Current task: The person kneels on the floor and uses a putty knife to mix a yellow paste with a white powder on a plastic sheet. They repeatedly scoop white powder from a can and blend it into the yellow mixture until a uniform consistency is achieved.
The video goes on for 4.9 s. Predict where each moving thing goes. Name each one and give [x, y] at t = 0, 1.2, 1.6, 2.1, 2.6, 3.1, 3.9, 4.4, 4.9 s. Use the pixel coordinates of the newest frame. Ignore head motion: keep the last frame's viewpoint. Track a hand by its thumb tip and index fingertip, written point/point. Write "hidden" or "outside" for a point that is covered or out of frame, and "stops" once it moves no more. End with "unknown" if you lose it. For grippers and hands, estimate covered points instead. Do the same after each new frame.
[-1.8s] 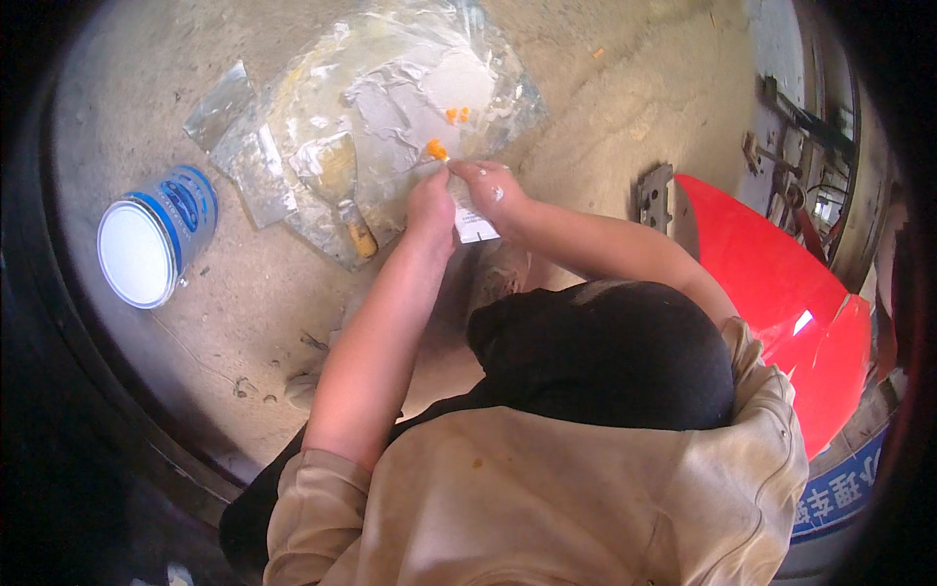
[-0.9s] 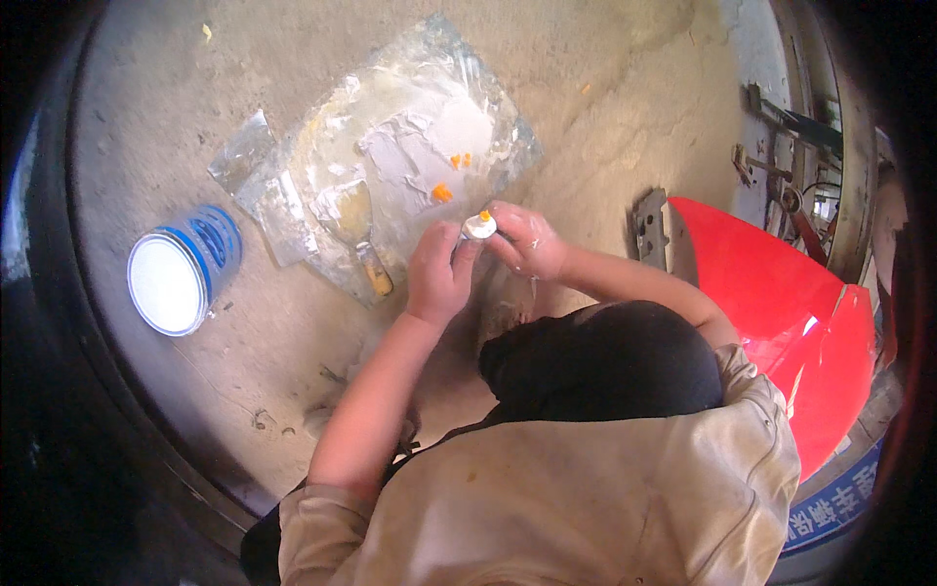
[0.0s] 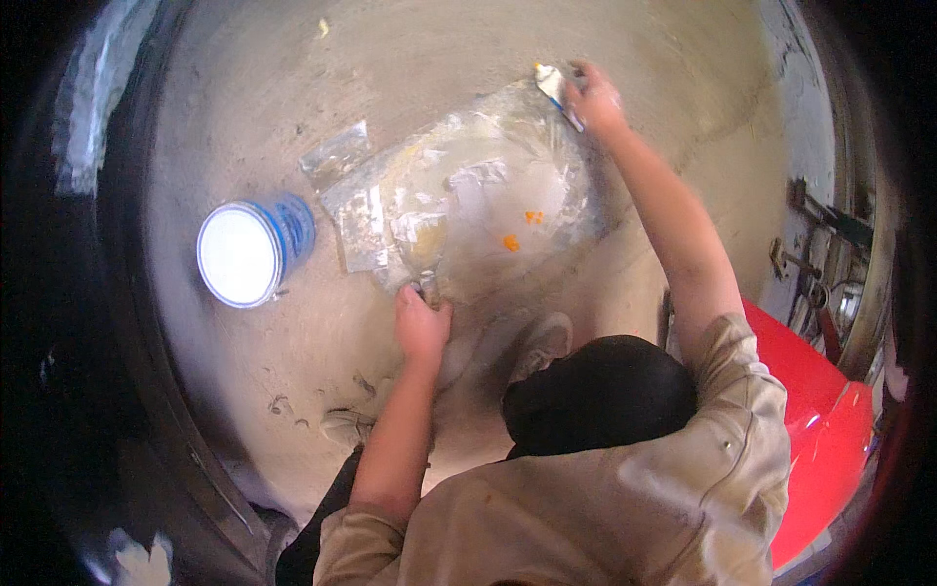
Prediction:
putty knife with wooden handle: [425, 264] [535, 214] [541, 204] [525, 224] [535, 240] [540, 250] [563, 232] [556, 237] [541, 232]
rectangular metal scraper: [360, 230] [364, 229] [363, 224] [360, 218] [512, 235] [520, 214] [469, 193] [421, 228] [424, 215]
left hand: [445, 302]/[413, 289] [364, 264]/[342, 266] [360, 260]/[353, 268] [359, 252]/[364, 251] [483, 283]/[492, 257] [491, 252]/[497, 235] [451, 220]/[447, 226] [410, 253]/[410, 267] [418, 256]/[418, 261]
right hand: [567, 80]/[572, 69] [564, 241]/[562, 215] [559, 240]/[560, 222] [540, 256]/[534, 246] [536, 253]/[527, 258] [536, 262]/[526, 255] [572, 263]/[562, 251] [565, 262]/[554, 256] [558, 269]/[564, 240]

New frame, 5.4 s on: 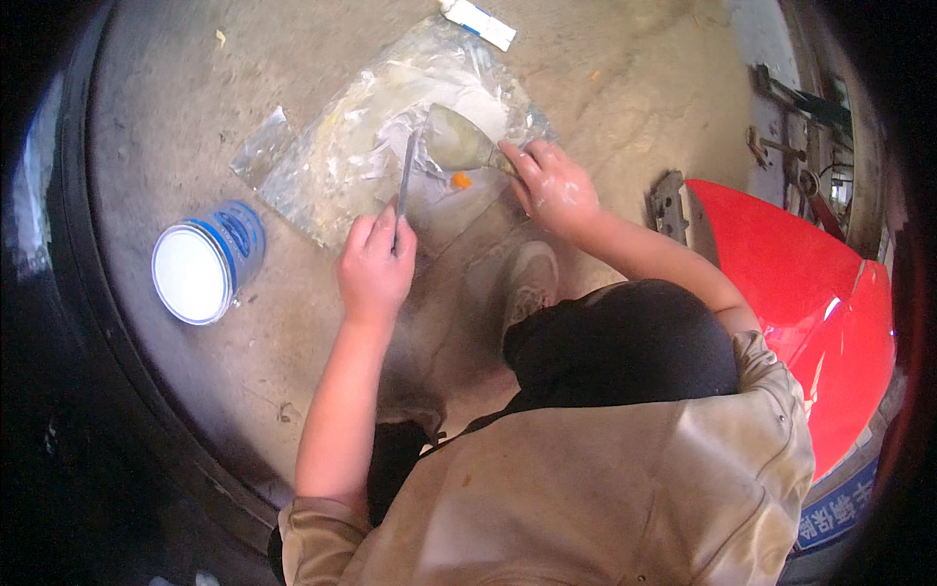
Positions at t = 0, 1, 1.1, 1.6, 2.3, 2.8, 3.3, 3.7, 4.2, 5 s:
putty knife with wooden handle: [477, 151] [472, 161] [472, 160] [491, 143] [497, 149] [542, 204] [518, 213] [477, 174] [481, 142] [463, 155]
rectangular metal scraper: [406, 179] [433, 140] [430, 138] [365, 151] [345, 215] [306, 198] stops
left hand: [401, 225]/[395, 209] [438, 185]/[431, 174] [434, 185]/[426, 174] [365, 186]/[359, 186] [342, 239]/[354, 249] [309, 231]/[319, 232] [314, 232]/[320, 238] [319, 230]/[304, 240] [323, 231]/[305, 241] [324, 227]/[309, 234]
right hand: [519, 181]/[507, 146] [502, 192]/[496, 158] [505, 192]/[500, 160] [525, 182]/[525, 142] [526, 185]/[527, 154] [565, 231]/[568, 204] [534, 241]/[536, 214] [496, 201]/[498, 174] [506, 167]/[512, 162] [518, 198]/[482, 165]

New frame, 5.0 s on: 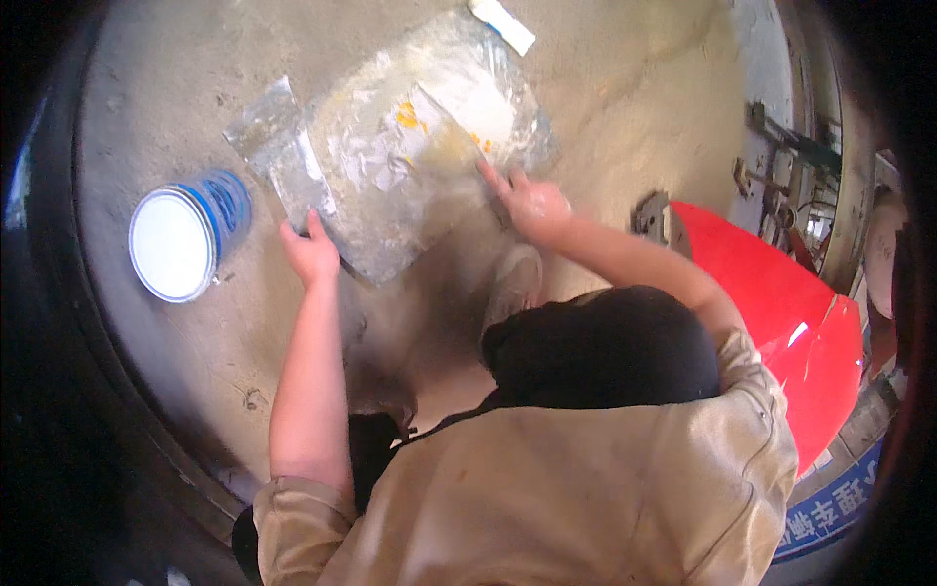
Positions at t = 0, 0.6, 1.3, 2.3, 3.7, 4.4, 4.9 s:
putty knife with wooden handle: [466, 151] [509, 170] [512, 119] [494, 160] [527, 185] [464, 119] [363, 133]
right hand: [515, 201]/[483, 164] [539, 210]/[531, 191] [548, 123]/[547, 132] [535, 201]/[535, 177] [553, 228]/[546, 219] [497, 126]/[502, 121] [366, 119]/[358, 101]

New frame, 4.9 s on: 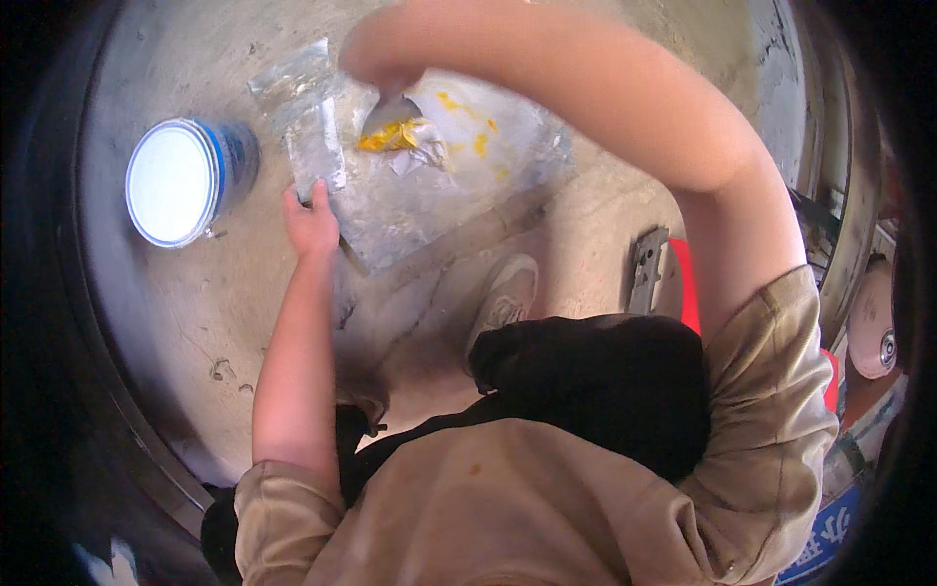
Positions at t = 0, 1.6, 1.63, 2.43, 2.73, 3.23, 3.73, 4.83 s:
putty knife with wooden handle: [391, 111] [467, 162] [467, 164] [514, 164] [539, 116] [439, 60] hidden [425, 170]
rectangular metal scraper: [315, 146] [314, 141] [315, 139] [319, 143] [319, 142] [316, 158] [292, 164] [318, 152]
left hand: [319, 183]/[304, 184] [310, 182]/[308, 185] [311, 181]/[309, 183] [314, 178]/[310, 179] [312, 177]/[307, 179] [311, 194]/[309, 196] [293, 197]/[294, 199] [312, 188]/[310, 191]
right hand: [398, 98]/[393, 79] [497, 196]/[519, 196] [500, 198]/[523, 199] [548, 191]/[544, 178] [569, 127]/[576, 149] [476, 43]/[473, 41] [370, 154]/[353, 146] [469, 218]/[460, 200]

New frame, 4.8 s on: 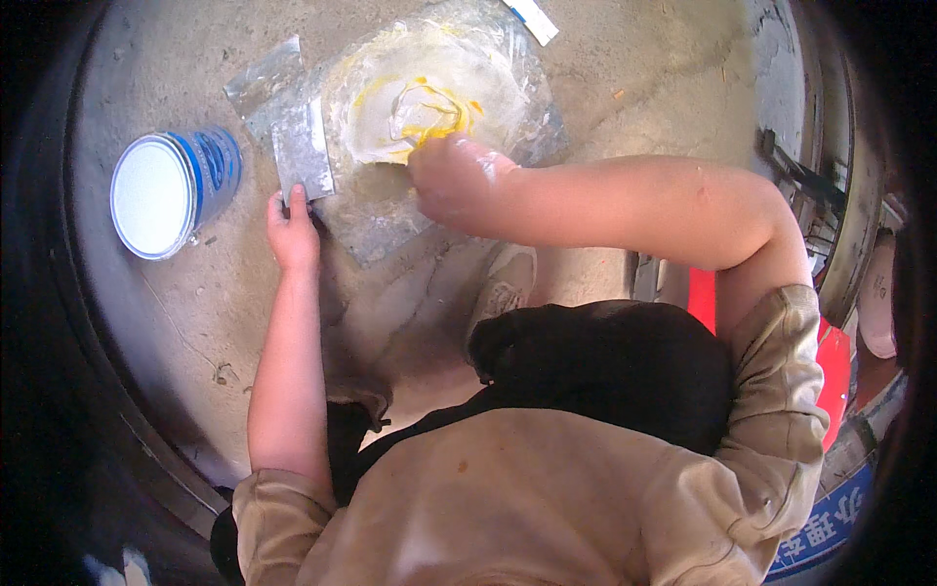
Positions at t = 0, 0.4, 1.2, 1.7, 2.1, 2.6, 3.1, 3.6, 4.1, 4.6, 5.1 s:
putty knife with wooden handle: [407, 158] [448, 117] [476, 141] [466, 127] [450, 117] [500, 156] [481, 179] [421, 65] [435, 99] [414, 112] [438, 152]
rectangular metal scraper: [302, 149] [305, 141] [303, 138] [304, 132] [311, 132] [310, 135] [309, 142] [281, 137] [293, 131] [291, 125] [281, 129]
left hand: [298, 186]/[297, 189] [301, 176]/[301, 179] [298, 172]/[296, 175] [290, 169]/[295, 172] [301, 170]/[301, 170] [298, 171]/[297, 171] [296, 175]/[302, 179] [273, 173]/[279, 176] [282, 166]/[289, 171] [281, 165]/[288, 169] [272, 163]/[279, 165]
right hand: [456, 204]/[446, 187] [488, 146]/[472, 119] [503, 177]/[502, 148] [496, 165]/[493, 132] [485, 161]/[484, 127] [522, 186]/[514, 197] [506, 193]/[491, 207] [457, 79]/[476, 83] [490, 154]/[466, 105] [469, 164]/[452, 127] [474, 170]/[452, 132]

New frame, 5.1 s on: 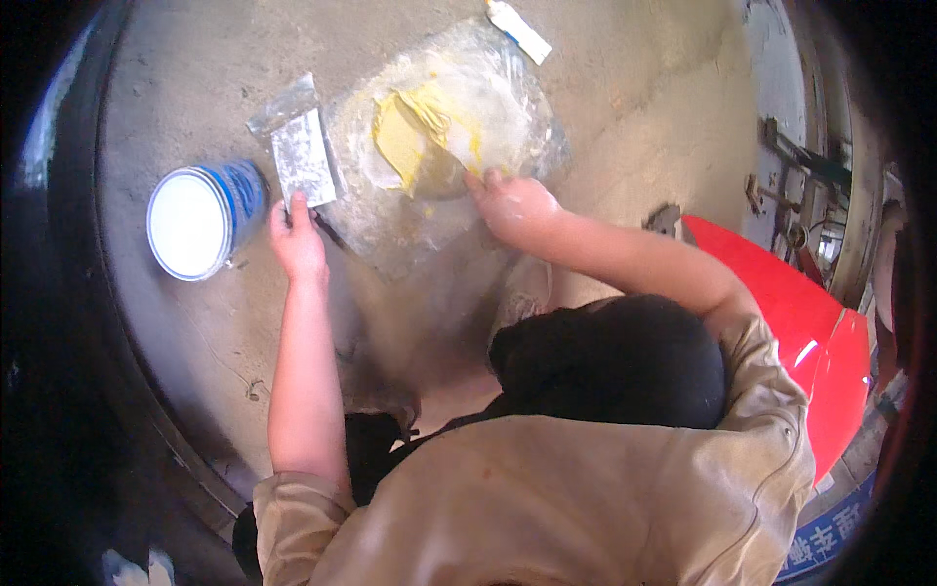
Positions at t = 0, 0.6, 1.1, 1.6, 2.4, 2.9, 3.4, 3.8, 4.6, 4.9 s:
putty knife with wooden handle: [449, 174] [471, 186] [458, 211] [456, 80] [418, 148] [452, 147] [483, 172] [474, 162] [464, 149] [489, 165]
rectangular metal scraper: [303, 160] [307, 156] [302, 167] [304, 168] [290, 161] [330, 151] [329, 154] [329, 151] [325, 155] [334, 155]
left hand: [297, 192]/[303, 193] [298, 190]/[304, 192] [295, 200]/[299, 202] [297, 205]/[300, 205] [286, 196]/[286, 197] [320, 181]/[323, 185] stops
right hand: [484, 189]/[460, 155] [509, 224]/[509, 203] [474, 217]/[462, 228] [478, 70]/[492, 75] [450, 220]/[437, 206] [512, 181]/[477, 152] [534, 205]/[499, 176] [526, 193]/[492, 165] [525, 183]/[487, 156] [530, 207]/[515, 179]

